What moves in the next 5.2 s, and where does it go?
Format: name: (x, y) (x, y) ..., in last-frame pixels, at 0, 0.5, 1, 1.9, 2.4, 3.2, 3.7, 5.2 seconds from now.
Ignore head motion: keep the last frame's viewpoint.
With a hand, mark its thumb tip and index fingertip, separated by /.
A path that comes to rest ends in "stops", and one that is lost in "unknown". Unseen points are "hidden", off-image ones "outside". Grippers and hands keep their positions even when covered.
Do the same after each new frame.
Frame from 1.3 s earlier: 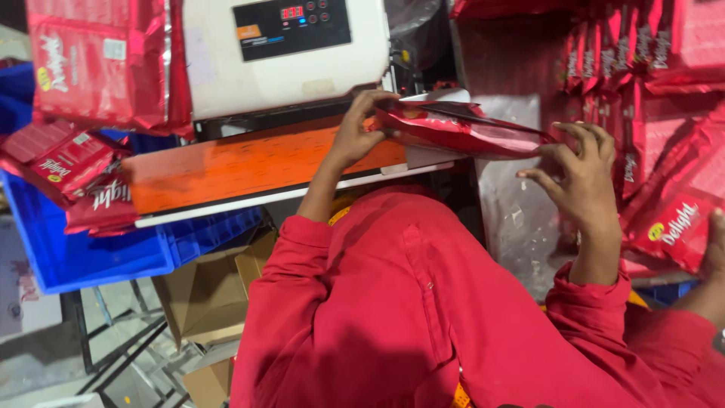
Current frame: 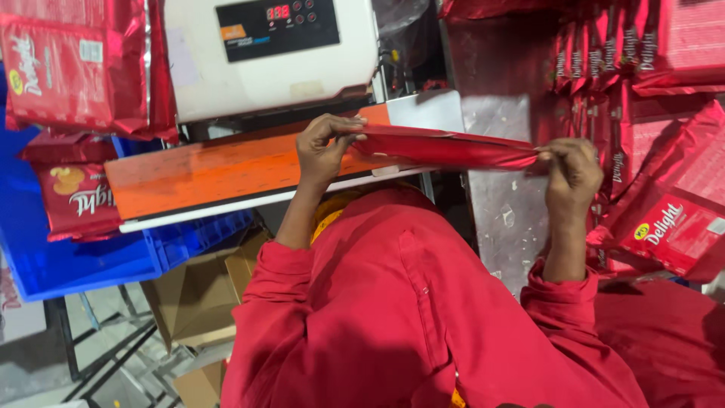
red Delight cookie packet: (447, 148) (424, 145) (431, 143) (449, 121) (390, 133) (268, 157) (185, 167) (185, 167)
red Delight cookie packet: (79, 59) (79, 59) (79, 59) (79, 59) (79, 59) (79, 59) (52, 74) (100, 158)
left hand: (354, 131)/(356, 129) (358, 112)/(354, 115) (365, 111)/(367, 111) (374, 89)/(368, 102) (307, 101)/(304, 108) (188, 167)/(178, 162) (148, 116)/(178, 124) (158, 158)/(134, 115)
right hand: (547, 150)/(548, 151) (489, 83)/(482, 83) (497, 84)/(490, 79) (519, 56)/(514, 50) (458, 64)/(448, 61) (416, 85)/(420, 78) (401, 87)/(412, 82) (266, 148)/(252, 140)

